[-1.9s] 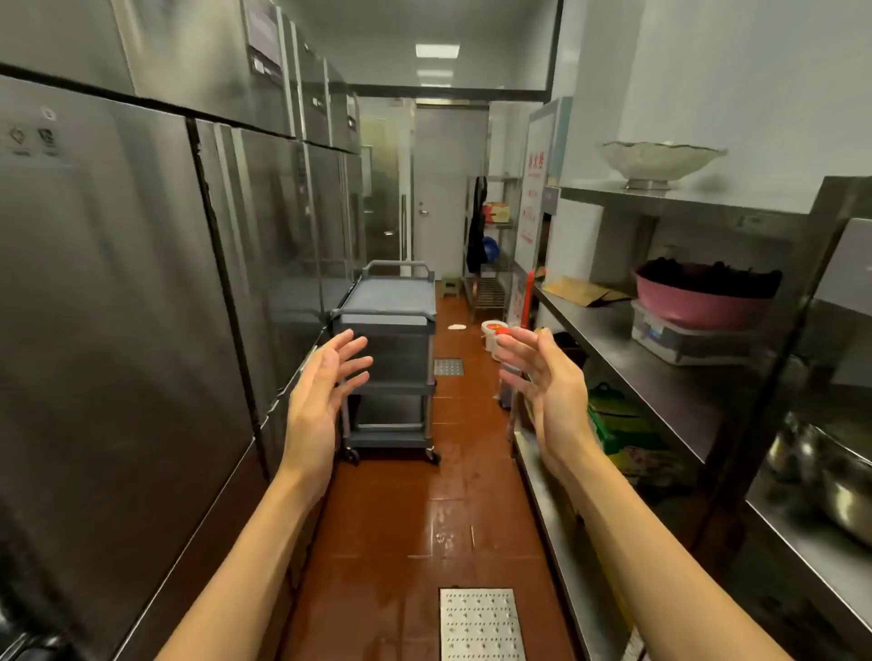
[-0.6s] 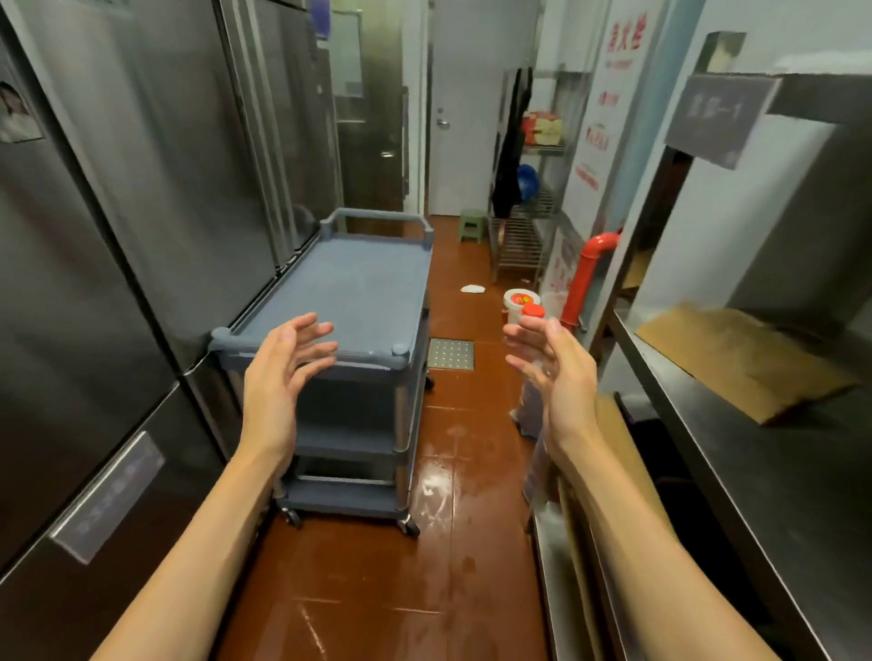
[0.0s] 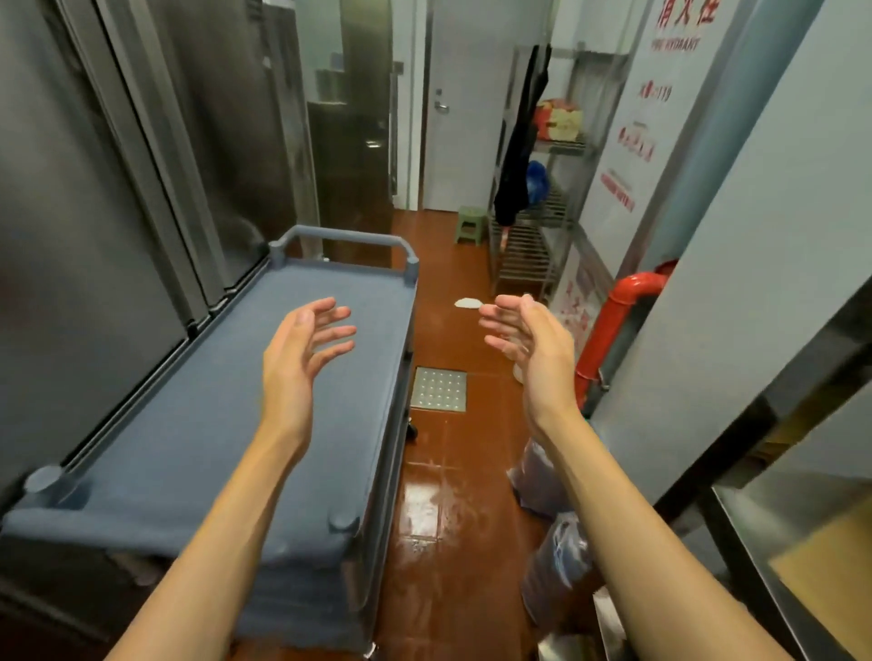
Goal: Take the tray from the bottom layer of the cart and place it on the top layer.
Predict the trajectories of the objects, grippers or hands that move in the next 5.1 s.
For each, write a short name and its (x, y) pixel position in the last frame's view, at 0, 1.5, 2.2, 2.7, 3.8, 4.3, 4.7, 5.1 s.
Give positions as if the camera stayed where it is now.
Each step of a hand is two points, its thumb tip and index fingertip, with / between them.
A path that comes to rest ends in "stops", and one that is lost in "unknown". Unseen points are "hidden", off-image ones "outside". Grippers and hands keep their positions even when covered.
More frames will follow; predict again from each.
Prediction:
left hand: (308, 310)/(336, 302) (311, 273)/(307, 278) (369, 353)/(369, 357) (397, 397)/(401, 397) (403, 493)/(391, 503) (394, 514)/(376, 521) (385, 518)/(371, 522) (381, 524)/(367, 527)
right hand: (525, 301)/(495, 301) (340, 213)/(340, 220) (366, 289)/(371, 296) (399, 363)/(403, 375) (407, 461)/(397, 459) (399, 464)/(388, 466) (395, 467)/(382, 471) (382, 467)/(376, 470)

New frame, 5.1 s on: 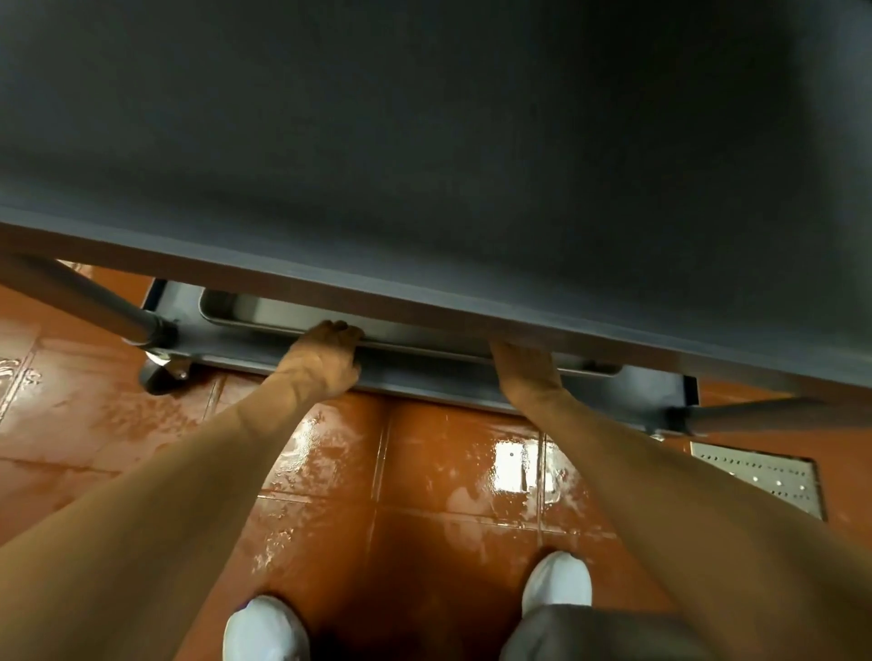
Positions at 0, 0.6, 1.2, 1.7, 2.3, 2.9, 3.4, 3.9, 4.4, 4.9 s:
silver rectangular metal tray: (416, 335) (424, 340) (433, 384) hidden hidden hidden hidden hidden hidden hidden
left hand: (358, 356)/(359, 327) (326, 340)/(330, 336) (266, 502)/(290, 471) unknown
right hand: (507, 356)/(499, 343) (544, 382)/(532, 369) (598, 528)/(606, 501) unknown

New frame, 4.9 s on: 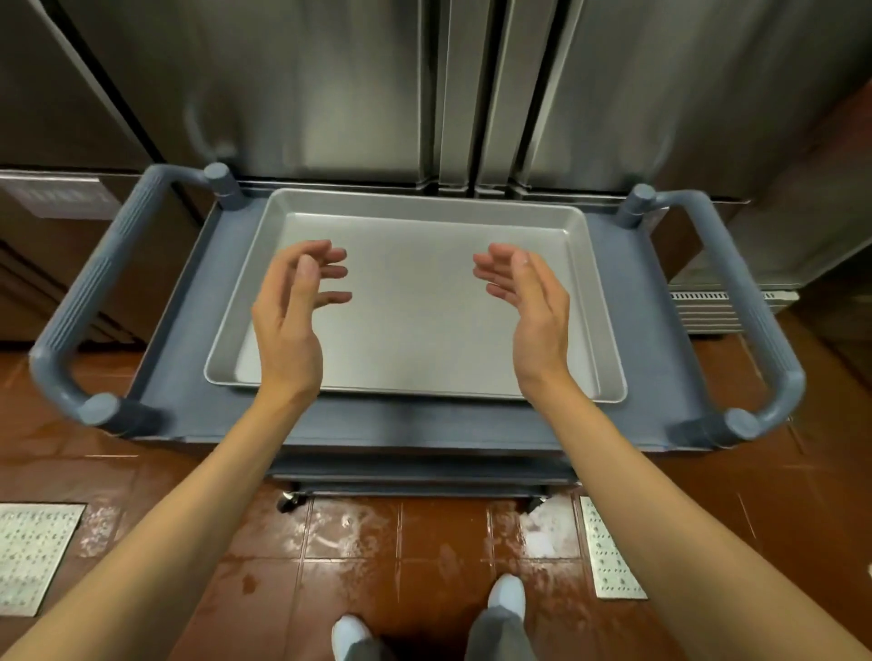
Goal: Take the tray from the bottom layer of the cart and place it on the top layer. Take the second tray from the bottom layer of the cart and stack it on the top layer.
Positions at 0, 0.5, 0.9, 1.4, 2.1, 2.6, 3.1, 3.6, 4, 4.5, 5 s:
silver rectangular metal tray: hidden hidden hidden (405, 480) (405, 480) (402, 466) (400, 470) (394, 498) (396, 528) (396, 542) (396, 571)
left hand: (308, 260)/(330, 247) (341, 451)/(353, 439) (366, 487)/(372, 482) (384, 510)/(383, 499) (386, 498)/(387, 477) (387, 486)/(387, 472) (378, 482)/(377, 469) (376, 499)/(373, 493) (373, 548)/(366, 540) (361, 556)/(344, 542) (338, 593)/(296, 555)
right hand: (518, 260)/(489, 253) (456, 449)/(442, 447) (440, 477)/(433, 476) (439, 503)/(437, 494) (445, 503)/(446, 479) (450, 480)/(447, 466) (457, 479)/(450, 466) (438, 498)/(441, 487) (441, 542)/(443, 530) (447, 556)/(454, 538) (465, 592)/(475, 544)

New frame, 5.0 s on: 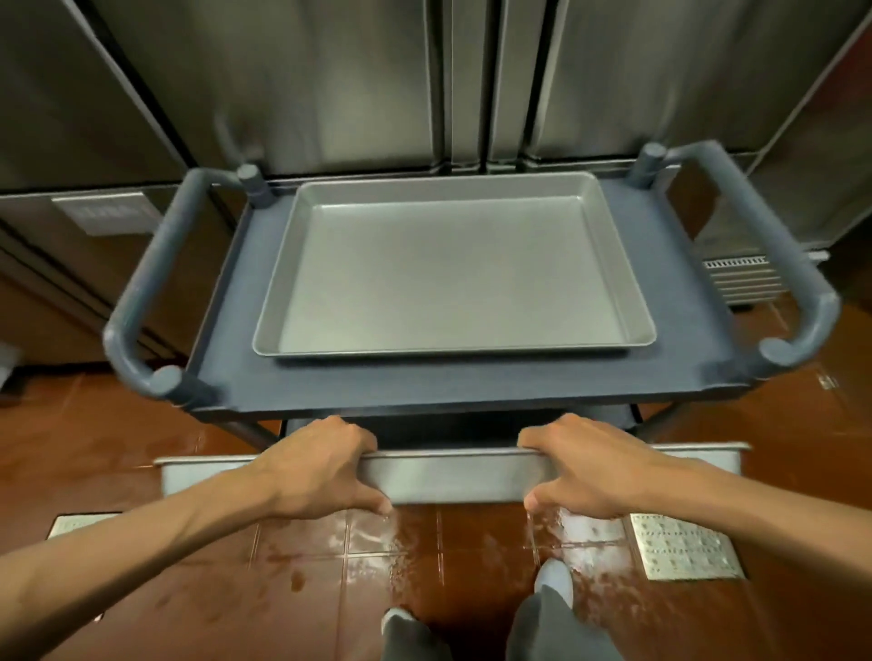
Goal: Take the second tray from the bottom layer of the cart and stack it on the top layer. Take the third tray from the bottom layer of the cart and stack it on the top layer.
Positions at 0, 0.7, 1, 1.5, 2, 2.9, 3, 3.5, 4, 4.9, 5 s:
silver rectangular metal tray: (450, 474) (463, 289) (433, 59) (453, 107) (453, 207) (448, 255) (449, 254) (447, 267) stops
left hand: (397, 508)/(355, 480) (307, 267)/(240, 220) outside (393, 184)/(344, 155) (401, 328)/(383, 304) (412, 338)/(393, 331) (411, 333)/(392, 331) (438, 483)/(431, 483) (416, 488)/(414, 485) (425, 485)/(423, 463) (425, 489)/(425, 466)
right hand: (515, 503)/(520, 464) (574, 252)/(668, 194) outside (516, 161)/(554, 139) (507, 320)/(529, 298) (500, 320)/(514, 323) (494, 317)/(509, 317) (460, 491)/(466, 487) (484, 484)/(486, 478) (483, 486)/(479, 467) (484, 486)/(479, 465)

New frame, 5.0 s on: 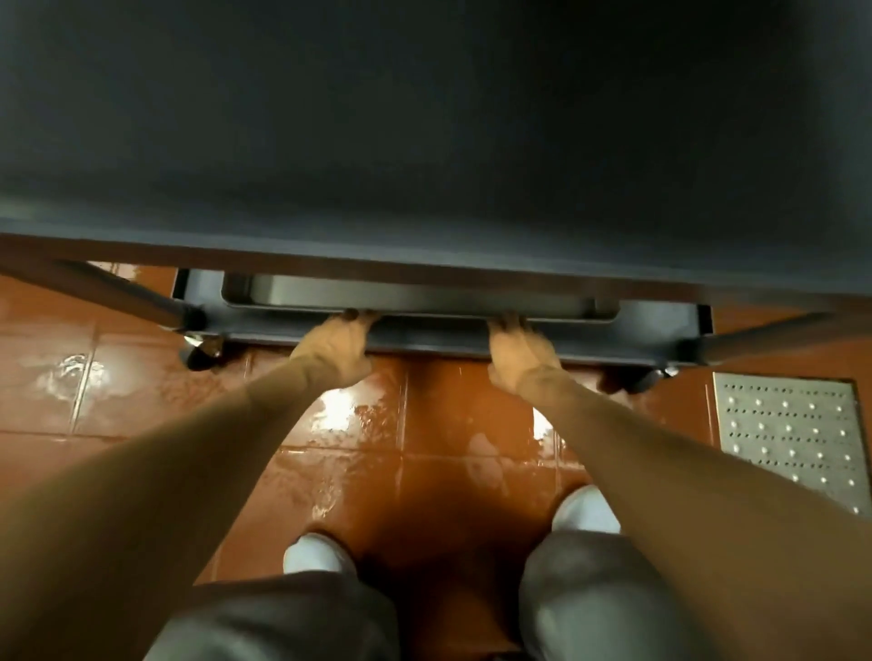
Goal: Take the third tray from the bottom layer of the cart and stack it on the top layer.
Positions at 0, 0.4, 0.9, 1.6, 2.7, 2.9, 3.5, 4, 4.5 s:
silver rectangular metal tray: (420, 297) (421, 295) (420, 302) (410, 318) hidden hidden hidden hidden hidden
left hand: (373, 358)/(378, 312) (379, 354)/(372, 301) (371, 350)/(371, 299) (349, 334)/(335, 316) unknown
right hand: (499, 363)/(493, 323) (500, 352)/(489, 304) (508, 338)/(497, 319) (489, 349)/(508, 323) unknown

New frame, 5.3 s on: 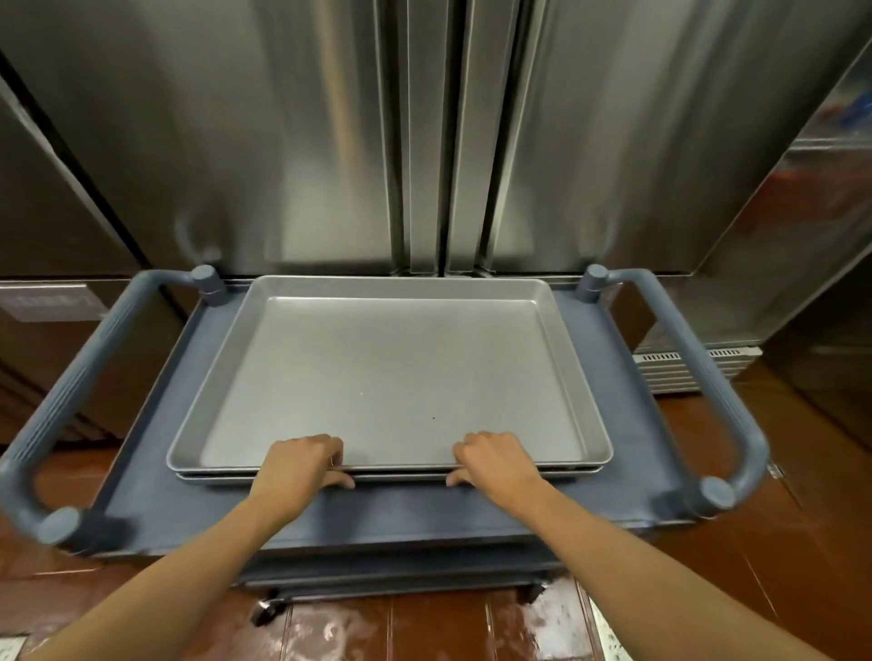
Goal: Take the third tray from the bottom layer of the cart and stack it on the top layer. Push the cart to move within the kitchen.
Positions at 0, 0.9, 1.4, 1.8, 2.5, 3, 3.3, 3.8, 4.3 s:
left hand: (359, 477)/(333, 463) (347, 367)/(363, 390) outside outside outside outside outside/(839, 126) (825, 266)/(776, 260) (696, 356)/(694, 384)
right hand: (447, 472)/(467, 453) (429, 407)/(439, 411) outside outside outside outside outside/(864, 106) (746, 176)/(717, 194) (668, 310)/(649, 317)

